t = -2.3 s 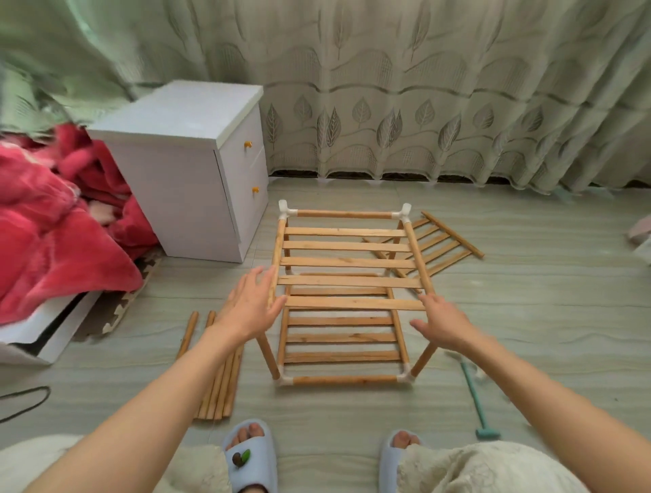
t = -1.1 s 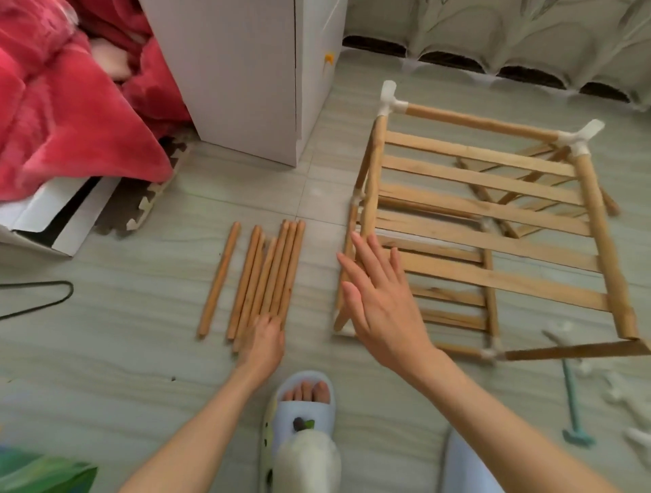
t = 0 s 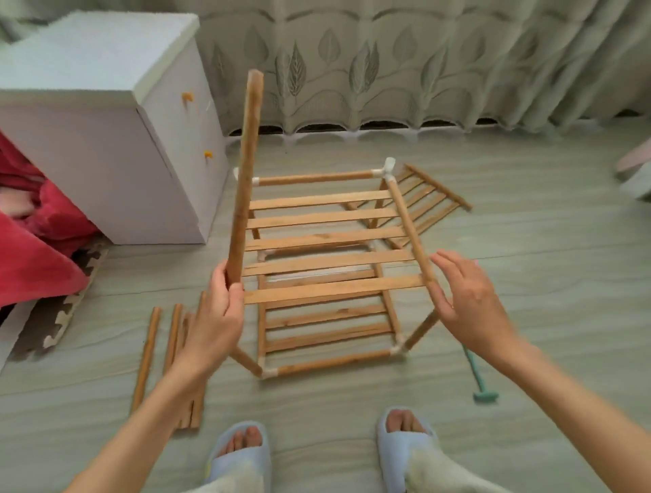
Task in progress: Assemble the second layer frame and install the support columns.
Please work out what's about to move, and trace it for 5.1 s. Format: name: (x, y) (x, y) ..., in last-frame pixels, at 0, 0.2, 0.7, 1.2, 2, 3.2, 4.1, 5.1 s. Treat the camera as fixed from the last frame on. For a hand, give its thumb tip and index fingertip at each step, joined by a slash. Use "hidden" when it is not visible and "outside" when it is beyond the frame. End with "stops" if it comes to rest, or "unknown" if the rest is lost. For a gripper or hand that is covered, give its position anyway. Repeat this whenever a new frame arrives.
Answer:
wooden rod: (245, 178) (434, 202) (519, 245) (540, 265) (521, 253) (466, 229) (479, 224) (494, 224)
white plastic connector: (536, 382) (536, 382) (536, 382) (524, 391) (516, 308) (460, 293) (455, 302) (454, 305)
left hand: (241, 273)/(247, 257) (354, 267)/(355, 253) (403, 288)/(407, 279) (402, 313)/(407, 301) (417, 299)/(398, 320) (454, 298)/(441, 304) (432, 277)/(431, 282) (427, 268)/(425, 268)
right hand: (429, 286)/(428, 257) (511, 338)/(513, 317) (541, 384)/(553, 374) (528, 400)/(535, 394) (512, 303)/(517, 294) (462, 298)/(465, 287) (450, 304)/(460, 303) (447, 308)/(463, 310)

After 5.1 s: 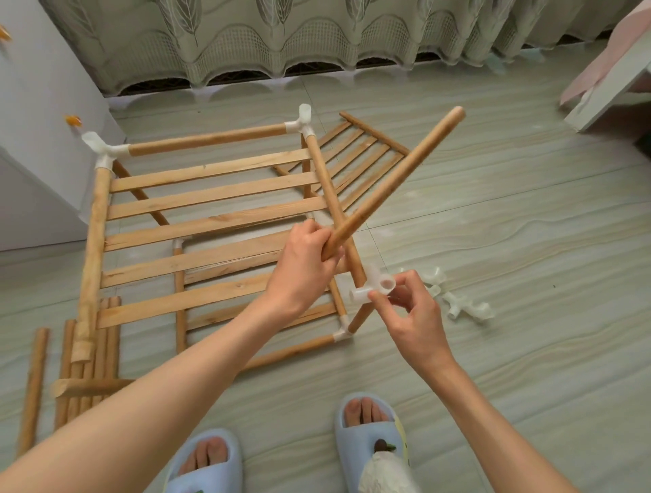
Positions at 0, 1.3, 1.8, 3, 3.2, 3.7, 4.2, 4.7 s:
wooden slatted rack: (216, 232) (208, 221) (211, 224) (218, 222) (218, 222) (220, 222) (218, 221) (212, 226)
wooden rod: (393, 182) (456, 223) (462, 233) (230, 303) (210, 324) (212, 343) (219, 343) (210, 354)
white plastic connector: (373, 287) (374, 291) (372, 289) (364, 287) (361, 285) (362, 286) (362, 286) (357, 299)
left hand: (341, 244)/(339, 243) (362, 241)/(372, 236) (361, 245)/(372, 239) (200, 323)/(213, 289) (179, 344)/(196, 316) (186, 365)/(197, 338) (199, 357)/(214, 331) (231, 333)/(244, 317)
right hand: (366, 291)/(381, 293) (362, 290)/(369, 274) (362, 287)/(368, 268) (365, 262)/(366, 250) (365, 272)/(364, 262) (364, 272)/(363, 274) (364, 274)/(365, 272) (354, 289)/(355, 276)

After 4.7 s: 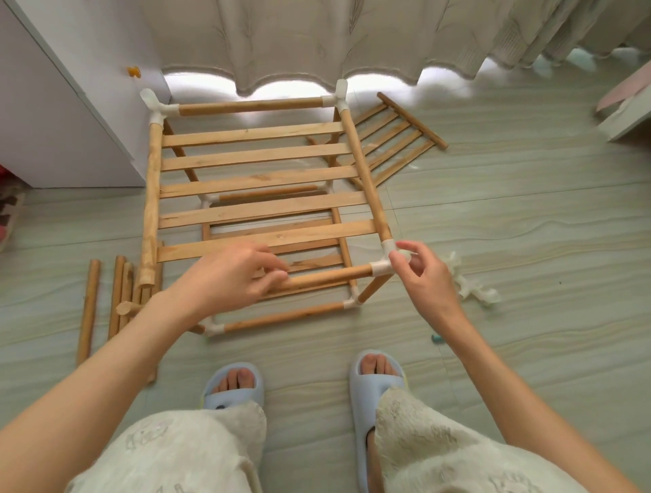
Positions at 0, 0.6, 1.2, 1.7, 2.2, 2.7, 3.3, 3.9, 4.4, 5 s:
wooden slatted rack: (262, 185) (263, 185) (258, 188) (258, 185) (257, 187) (258, 185) (258, 186) (267, 178) (290, 171) (291, 179)
wooden rod: (267, 288) (250, 292) (230, 295) (227, 287) (224, 289) (219, 287) (218, 288) (262, 277) (338, 242) (332, 242)
white plastic connector: (391, 260) (410, 236) (394, 246) (380, 250) (377, 255) (379, 253) (371, 255) (402, 222) (431, 170) (442, 174)
left hand: (287, 272)/(294, 263) (385, 283)/(371, 208) (380, 289)/(370, 229) (373, 295)/(365, 236) (365, 300)/(363, 240) (369, 298)/(361, 232) (363, 296)/(358, 245) (335, 266)/(322, 225) (353, 244)/(356, 201) (344, 252)/(351, 220)
right hand: (391, 250)/(391, 241) (384, 269)/(392, 222) (379, 289)/(362, 219) (368, 294)/(356, 232) (359, 295)/(352, 244) (357, 297)/(352, 239) (348, 293)/(357, 253) (385, 256)/(385, 234) (425, 184)/(420, 184) (446, 277)/(445, 264)

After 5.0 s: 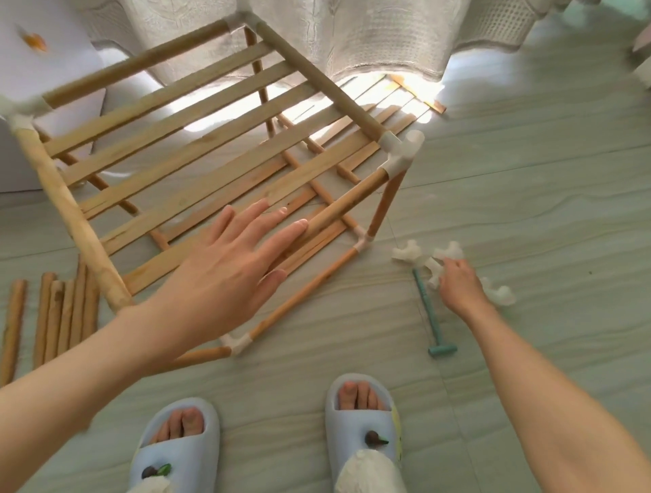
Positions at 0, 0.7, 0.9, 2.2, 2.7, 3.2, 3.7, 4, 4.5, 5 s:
wooden slatted rack: (214, 163) (214, 163) (214, 163) (214, 163) (221, 182) (213, 221) (206, 225) (208, 223) (210, 225) (206, 221)
white plastic connector: (435, 271) (401, 266) hidden outside (237, 486) outside outside stops
left hand: (285, 270)/(297, 221) (251, 251)/(288, 195) (175, 212)/(236, 56) (230, 455)/(256, 404) (205, 352)/(222, 302) (220, 399)/(230, 368) (265, 431)/(285, 380) (268, 419)/(284, 385) (266, 419)/(285, 384) (279, 398)/(299, 375)
right hand: (445, 276)/(444, 258) (411, 233)/(413, 250) (307, 123)/(329, 180) (223, 352)/(232, 390) (307, 347)/(298, 365) (364, 412)/(347, 400) (325, 450)/(329, 403) (335, 452)/(330, 411) (300, 471)/(306, 434) (299, 477)/(310, 434)

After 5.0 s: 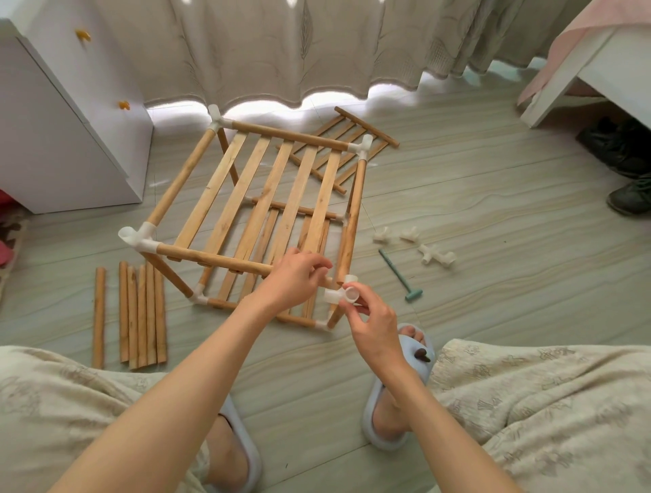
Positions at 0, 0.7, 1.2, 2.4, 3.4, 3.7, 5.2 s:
wooden slatted rack: (262, 201) (272, 199) (277, 197) (277, 194) (282, 188) (281, 188) (277, 190)
wooden rod: (352, 219) (358, 215) (362, 217) (361, 215) (369, 202) (368, 202) (362, 198)
white plastic connector: (343, 294) (344, 293) (341, 299) (341, 292) (356, 277) (356, 276) (351, 267)
left hand: (326, 265)/(332, 262) (353, 257)/(347, 266) (359, 253)/(353, 260) (362, 246)/(353, 260) (341, 285)/(349, 260) (341, 286)/(335, 263) (311, 273)/(311, 262)
right hand: (340, 299)/(343, 283) (336, 297)/(343, 290) (333, 301)/(340, 294) (327, 294)/(342, 284) (346, 284)/(356, 275) (343, 281)/(357, 274) (345, 275)/(362, 248)

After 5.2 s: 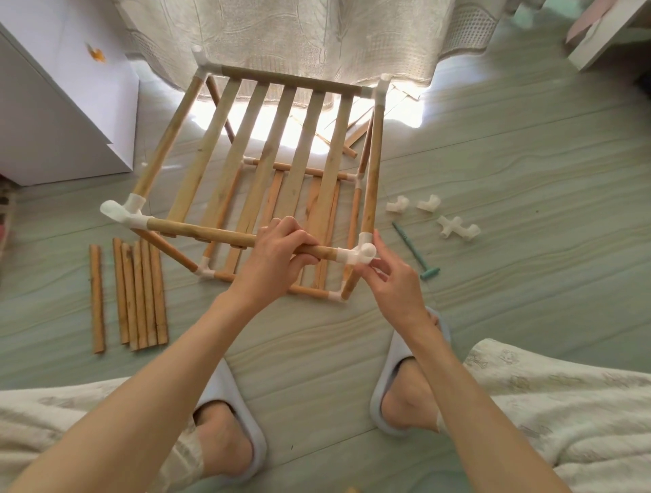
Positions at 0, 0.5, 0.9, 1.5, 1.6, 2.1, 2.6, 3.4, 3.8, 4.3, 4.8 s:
wooden slatted rack: (267, 163) (268, 159) (257, 164) (266, 157) (272, 156) (272, 157) (282, 156) (287, 154) stops
wooden rod: (373, 170) (365, 179) (327, 218) (320, 230) (320, 237) (309, 239) (308, 240) (307, 238) (315, 235) stops
white plastic connector: (378, 90) (378, 90) (378, 90) (378, 90) (378, 90) (378, 90) (378, 90) (410, 195) (414, 199) (418, 203) (418, 203)
white plastic connector: (359, 252) (327, 257) (241, 278) (218, 278) (208, 273) (191, 252) stops
left hand: (313, 259)/(313, 246) (294, 258)/(297, 245) (199, 240)/(202, 222) (190, 239)/(208, 233) (186, 233)/(207, 228) (168, 219)/(169, 204) (355, 232)/(346, 227) (356, 226)/(349, 224) (317, 253)/(291, 194) (297, 238)/(269, 215) (288, 238)/(267, 210)
right hand: (353, 262)/(372, 228) (330, 273)/(346, 237) (305, 258)/(301, 224) (255, 265)/(259, 260) (247, 265)/(255, 263) (243, 256)/(235, 240) (416, 193)/(411, 190) (398, 184)/(383, 184) (345, 245)/(343, 183) (328, 233)/(356, 197) (327, 228)/(355, 195)

